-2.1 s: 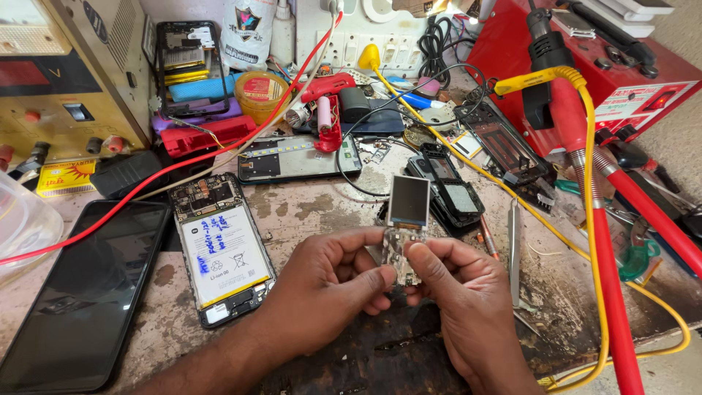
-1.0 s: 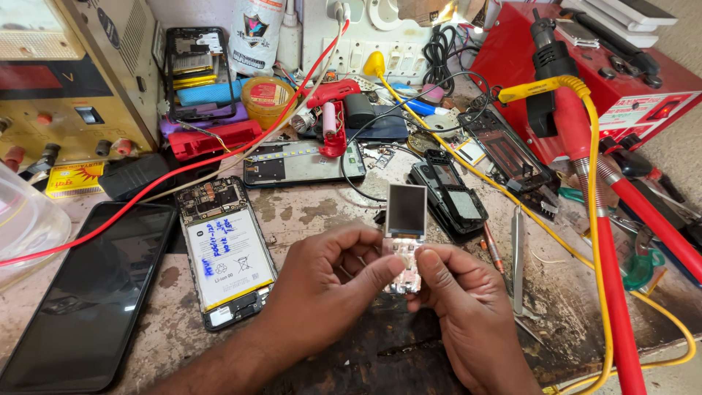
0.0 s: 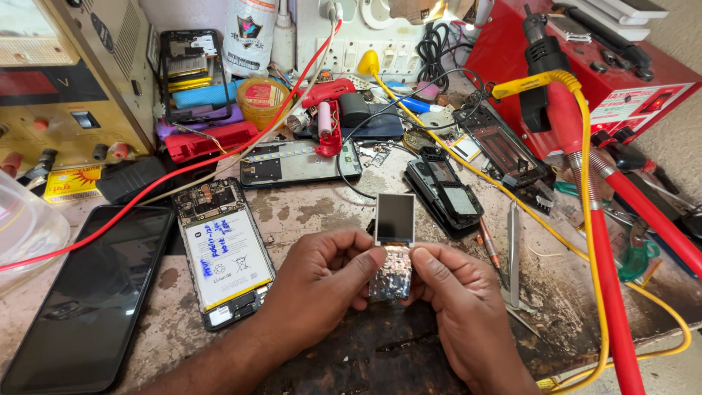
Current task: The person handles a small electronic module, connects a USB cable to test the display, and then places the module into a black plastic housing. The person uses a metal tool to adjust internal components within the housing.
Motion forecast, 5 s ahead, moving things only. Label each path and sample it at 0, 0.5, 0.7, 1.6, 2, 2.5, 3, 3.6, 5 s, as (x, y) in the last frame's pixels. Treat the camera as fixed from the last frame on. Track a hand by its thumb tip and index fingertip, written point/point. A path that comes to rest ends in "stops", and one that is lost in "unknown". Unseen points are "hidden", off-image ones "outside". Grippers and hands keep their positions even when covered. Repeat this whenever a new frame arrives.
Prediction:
small phone circuit board with display: (393, 246) (398, 242) (401, 238) (375, 217) (380, 219) (394, 225) (399, 237) (393, 255) (371, 291)
left hand: (383, 255)/(386, 265) (388, 270)/(394, 260) (389, 265)/(390, 279) (379, 252)/(380, 244) (381, 260)/(385, 244) (383, 258)/(387, 247) (389, 260)/(389, 267) (376, 235)/(394, 260) (344, 307)/(361, 253)
right hand: (424, 256)/(401, 252) (408, 264)/(399, 250) (414, 261)/(405, 245) (411, 264)/(409, 227) (417, 260)/(406, 236) (412, 260)/(409, 239) (410, 263)/(401, 258) (416, 264)/(403, 257) (382, 308)/(397, 259)

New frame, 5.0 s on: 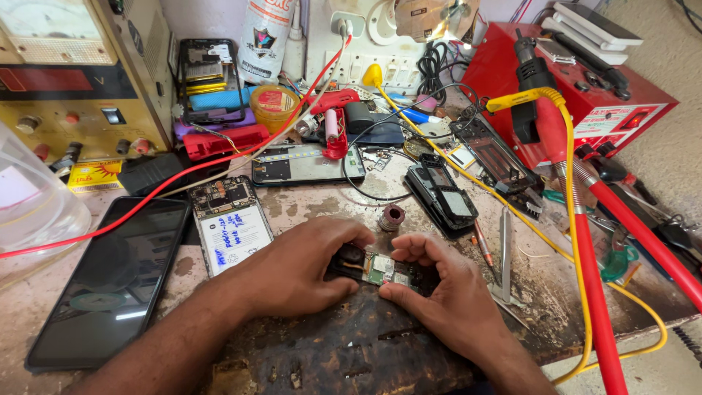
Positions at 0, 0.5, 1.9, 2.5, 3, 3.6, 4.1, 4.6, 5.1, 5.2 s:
small phone circuit board with display: (375, 268) (383, 267) (360, 260) (407, 286) (407, 286) (407, 286) (413, 282) (404, 277) (403, 270) (400, 266)
red USB cable: (189, 171) (189, 171) (199, 152) (303, 223) (267, 147) (287, 321) (275, 267) (293, 245) (261, 331) (262, 327)
left hand: (349, 288)/(365, 241) (366, 286)/(380, 220) (172, 161)/(174, 157) (412, 136)/(378, 94) (35, 270)/(42, 262) outside (400, 292)/(402, 257) (396, 286)/(393, 254) (399, 271)/(404, 252) (392, 268)/(392, 254)
right hand: (383, 291)/(397, 248) (390, 288)/(402, 235) (375, 248)/(376, 236) (245, 233)/(224, 222) (493, 126)/(469, 119) (523, 301)/(420, 276) (493, 270)/(457, 266) (455, 271)/(444, 248) (440, 269)/(434, 250) (437, 270)/(431, 256)

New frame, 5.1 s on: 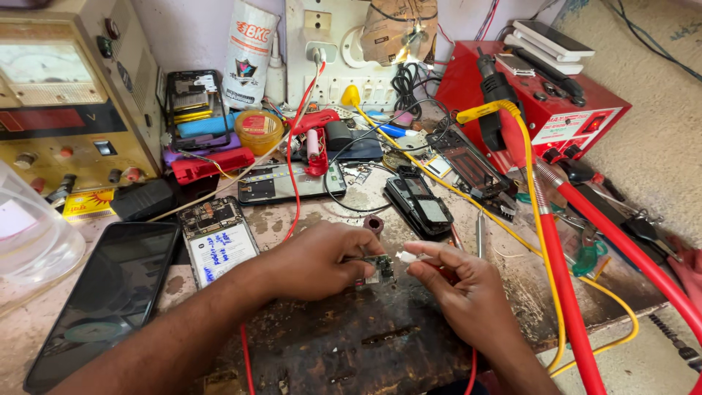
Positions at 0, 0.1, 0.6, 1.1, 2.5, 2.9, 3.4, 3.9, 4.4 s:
red USB cable: (245, 340) (245, 337) (245, 345) (247, 356) (265, 273) (263, 276) (465, 311) stops
black plastic phone housing: (421, 201) (421, 201) (421, 201) (421, 201) (421, 201) (421, 201) (415, 194) (436, 185) (434, 182)
left hand: (373, 272)/(379, 254) (367, 270)/(369, 258) (372, 284)/(378, 270) (373, 283)/(369, 252) (378, 296)/(380, 258) (384, 294)/(383, 260) (383, 301)/(383, 260) (379, 300)/(375, 253) (380, 301)/(378, 244)
right hand: (414, 269)/(408, 251) (411, 270)/(406, 257) (405, 273)/(400, 259) (400, 278)/(399, 255) (398, 271)/(399, 258) (397, 273)/(398, 260) (408, 211)/(434, 193) (431, 212)/(456, 193) (419, 231)/(397, 190)

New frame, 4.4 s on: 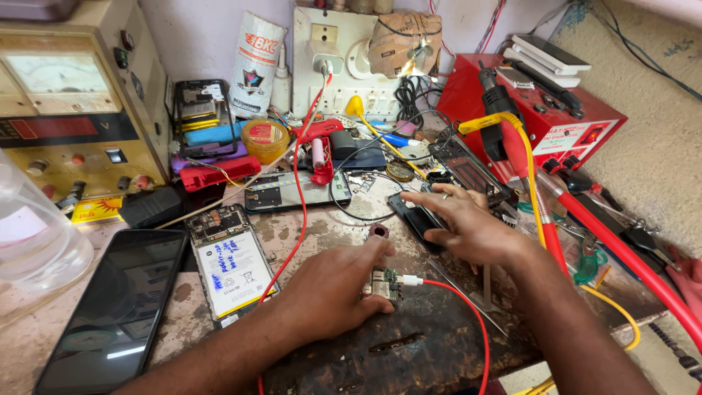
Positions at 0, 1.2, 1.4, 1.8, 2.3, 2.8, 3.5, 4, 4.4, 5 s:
small phone circuit board with display: (380, 284) (383, 276) (387, 277) (387, 250) (391, 207) (370, 231) (376, 228) (370, 224) stops
red USB cable: (479, 317) (479, 317) (479, 317) (481, 329) (472, 308) (425, 333) (437, 338) (433, 337) (434, 340) (426, 329)
black plastic phone housing: (444, 192) (457, 202) stops
flat black phone battery: hidden hidden hidden hidden (436, 237) (430, 249) (422, 266) (413, 228) (397, 222) (380, 227)
left hand: (390, 309)/(387, 252) (381, 301)/(405, 214) (384, 304)/(408, 213) (396, 301)/(398, 200) (380, 241)/(396, 255) (367, 231)/(386, 227) (385, 241)/(394, 231) (376, 231)/(384, 214) (370, 226)/(384, 221) (364, 219)/(383, 223)
right hand: (425, 240)/(404, 199) (402, 242)/(404, 267) (396, 256)/(388, 267) (392, 248)/(388, 255) (412, 204)/(407, 205) (384, 240)/(374, 237) (397, 239)/(393, 225) (422, 221)/(420, 193) (407, 224)/(400, 194) (386, 227)/(374, 203)

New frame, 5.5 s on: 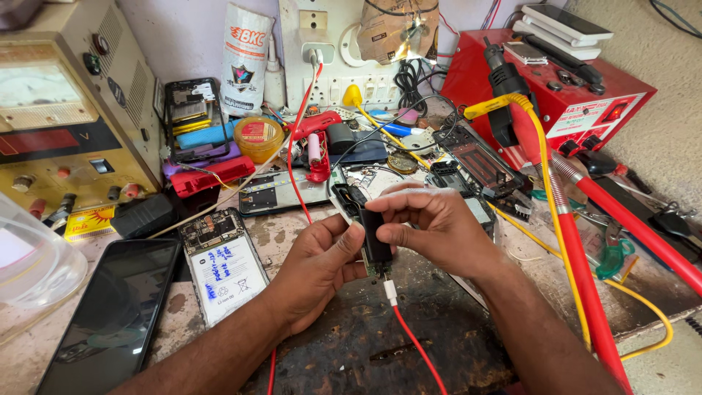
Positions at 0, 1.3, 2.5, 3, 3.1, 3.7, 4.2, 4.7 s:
small phone circuit board with display: (361, 230) (353, 223) (360, 213) stops
red USB cable: (420, 349) (419, 336) (416, 323) (411, 324) (408, 324) (407, 323) (406, 323) (412, 333)
left hand: (357, 224)/(379, 221) (359, 222)/(358, 208) (360, 226)/(360, 209) (357, 222)/(346, 198) (357, 224)/(345, 202) (358, 224)/(350, 204) stops
right hand: (381, 236)/(369, 209) (373, 238)/(356, 205) (368, 231)/(362, 205) (370, 231)/(363, 213) (368, 231)/(361, 215) stops

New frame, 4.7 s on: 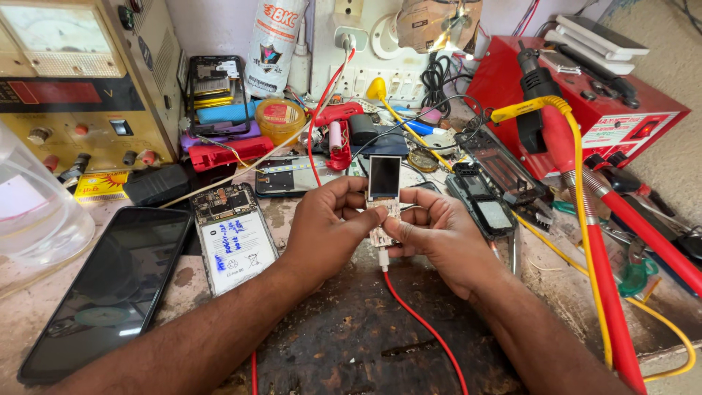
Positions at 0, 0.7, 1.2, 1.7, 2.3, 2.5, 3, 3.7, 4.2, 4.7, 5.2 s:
red USB cable: (428, 327) (420, 319) (418, 316) (419, 317) (418, 316) (417, 316) (418, 317) (419, 318) stops

